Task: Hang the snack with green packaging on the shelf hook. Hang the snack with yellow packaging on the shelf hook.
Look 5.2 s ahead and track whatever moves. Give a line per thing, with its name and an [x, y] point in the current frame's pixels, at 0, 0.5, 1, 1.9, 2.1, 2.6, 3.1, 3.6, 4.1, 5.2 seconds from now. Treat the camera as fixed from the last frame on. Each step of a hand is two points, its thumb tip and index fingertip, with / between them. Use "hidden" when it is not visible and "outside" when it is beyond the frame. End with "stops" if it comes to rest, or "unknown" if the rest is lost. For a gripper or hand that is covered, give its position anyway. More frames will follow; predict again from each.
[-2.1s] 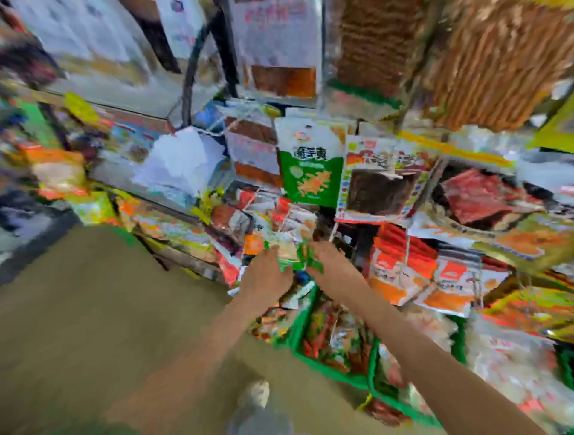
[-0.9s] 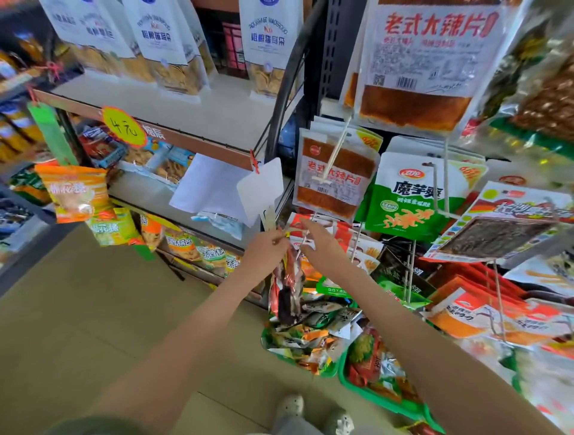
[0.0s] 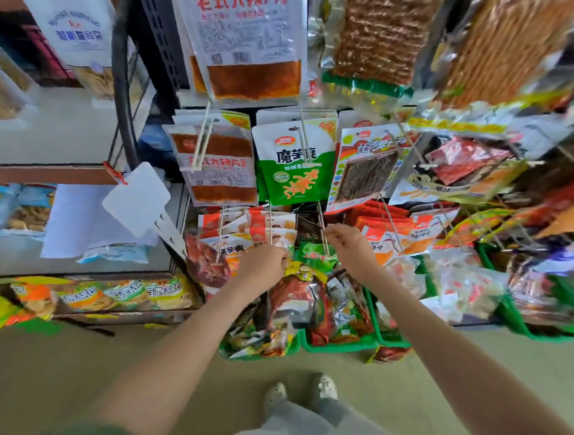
yellow-topped duck leg packet: [292, 300] [288, 292] [275, 303] [158, 315] [144, 301] [141, 295] [150, 298] [148, 302] [147, 308] [408, 363]
bright green candy bag: [316, 257] [316, 257] [319, 262] [208, 269] [198, 261] [209, 259] [216, 265] [221, 269] [224, 277] [195, 251]
left hand: [282, 258]/[284, 261] [277, 274]/[276, 279] [254, 288]/[257, 289] [163, 285]/[161, 278] [146, 274]/[156, 249] [156, 265]/[174, 234] [162, 270]/[175, 249] [163, 266]/[176, 243] [162, 270]/[172, 245] [381, 284]/[368, 283]
right hand: [331, 236]/[323, 234] [333, 245]/[326, 233] [335, 253]/[330, 257] [200, 243]/[199, 242] [178, 233]/[178, 230] [182, 232]/[178, 233] [182, 238]/[180, 241] [179, 243]/[175, 242] [180, 245]/[176, 235] [383, 277]/[371, 274]

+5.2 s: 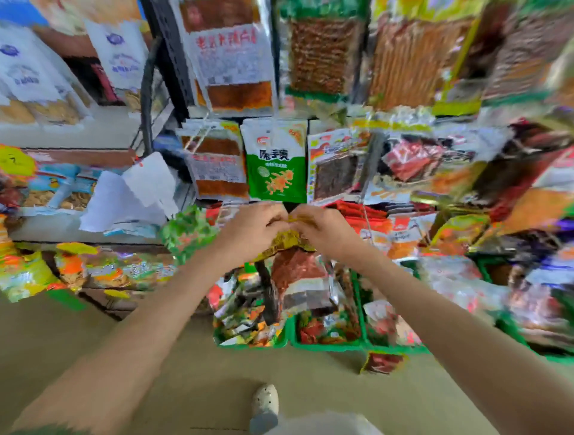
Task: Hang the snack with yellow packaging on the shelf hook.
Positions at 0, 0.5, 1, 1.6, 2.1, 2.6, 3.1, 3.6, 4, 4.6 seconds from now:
yellow-topped duck leg packet: [300, 274] [556, 258] outside outside outside outside outside outside outside outside
left hand: [291, 223]/[284, 224] outside outside outside outside outside outside outside outside outside
right hand: [296, 221]/[290, 220] outside outside outside outside outside outside outside outside outside

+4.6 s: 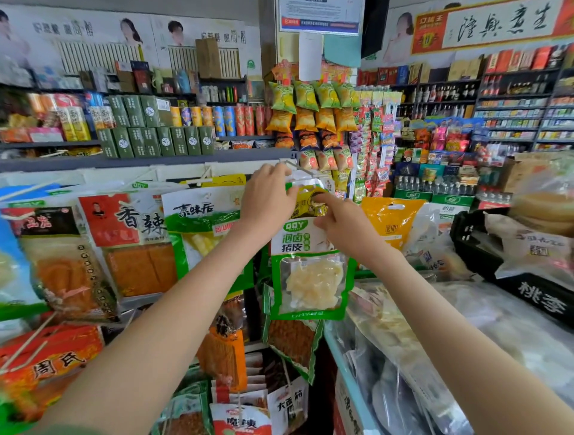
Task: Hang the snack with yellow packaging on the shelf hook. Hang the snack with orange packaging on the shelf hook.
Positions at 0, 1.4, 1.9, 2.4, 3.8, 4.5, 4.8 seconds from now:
yellow-topped duck leg packet: [305, 204] [302, 247] stops
green and white pork skin packet: [310, 269] outside [83, 430] [104, 419] [102, 428] [103, 422] [110, 413]
dark chicken wing packet: [153, 339] [153, 339] [153, 339] [149, 344] [151, 394] [152, 372] [155, 369]
left hand: [296, 183]/[288, 174] [99, 425]/[105, 425] [42, 399]/[49, 406] [58, 382]/[61, 392] [60, 384]/[70, 386] [59, 377]/[70, 382] [63, 376]/[72, 379]
right hand: [316, 216]/[310, 198] [151, 392]/[156, 363] [143, 347]/[147, 314] [156, 326]/[160, 297] [122, 357]/[127, 349] [140, 340]/[128, 344] [140, 341]/[129, 346]

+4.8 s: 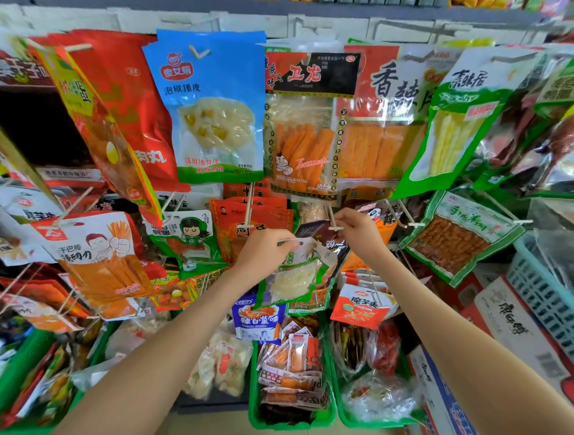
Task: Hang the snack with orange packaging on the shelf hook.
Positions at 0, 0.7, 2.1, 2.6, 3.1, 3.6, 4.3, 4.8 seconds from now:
green and white pork skin packet: [293, 275] [270, 355] outside stops
orange and white spicy strip packet: [38, 312] [38, 312] [38, 312] [38, 312] [38, 312] [38, 312] [31, 345] outside
left hand: [298, 240]/[300, 244] [256, 333]/[252, 337] [210, 434]/[203, 411] [171, 377]/[150, 359] [58, 351]/[37, 329] [0, 326]/outside outside outside
right hand: [343, 223]/[333, 225] [268, 341]/[275, 344] [224, 428]/[218, 413] [168, 375]/[173, 341] [74, 349]/[84, 323] [31, 309]/[48, 309] [6, 323]/outside outside

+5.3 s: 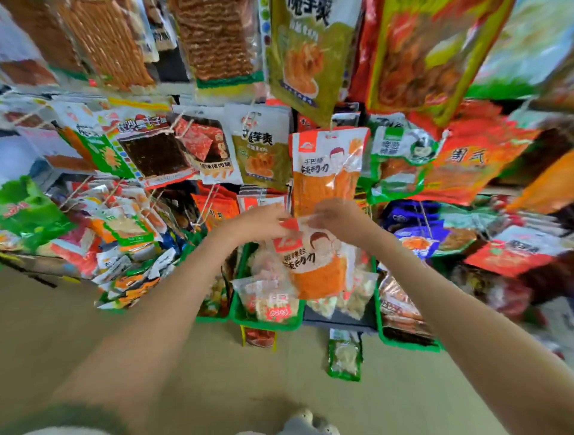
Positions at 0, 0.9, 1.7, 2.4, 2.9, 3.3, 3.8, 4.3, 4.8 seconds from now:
orange and white spicy strip packet: [312, 260] [357, 243] [125, 257] [63, 237] [78, 244] [78, 255] [92, 247] [103, 221] [108, 221]
green and white clear-window snack packet: [126, 229] [126, 229] [126, 229] [126, 229] [122, 227] [118, 243] [144, 256] [124, 250] [129, 250]
left hand: [306, 233]/[298, 231] [346, 252]/[347, 242] [64, 230]/[65, 222] [25, 232]/[33, 235] [35, 262]/[42, 250] [43, 259]/[47, 255] [75, 234]/[81, 237] [92, 215]/[98, 217] [101, 215]/[105, 216]
right hand: [309, 221]/[314, 221] [364, 257]/[364, 258] [126, 270]/[126, 262] [100, 228]/[109, 214] [109, 213]/[108, 209] [98, 220]/[101, 220] [119, 239]/[126, 238] [107, 233]/[97, 215] [113, 232]/[102, 213]

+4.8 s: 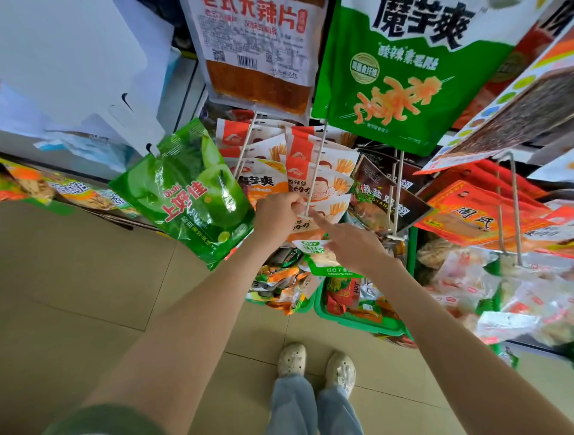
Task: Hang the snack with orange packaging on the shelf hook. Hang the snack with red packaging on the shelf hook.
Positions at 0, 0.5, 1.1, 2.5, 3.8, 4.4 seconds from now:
orange and white spicy strip packet: [316, 218] [314, 205] [311, 224] [328, 241] hidden hidden
green and white clear-window snack packet: [325, 258] [323, 242] [326, 264] [381, 316] hidden hidden
left hand: [301, 203]/[305, 205] [303, 193]/[304, 196] [296, 207]/[296, 217] [389, 302]/[391, 293] unknown
right hand: [328, 241]/[312, 204] [327, 233]/[317, 190] [326, 248]/[316, 204] [432, 290]/[429, 259] unknown

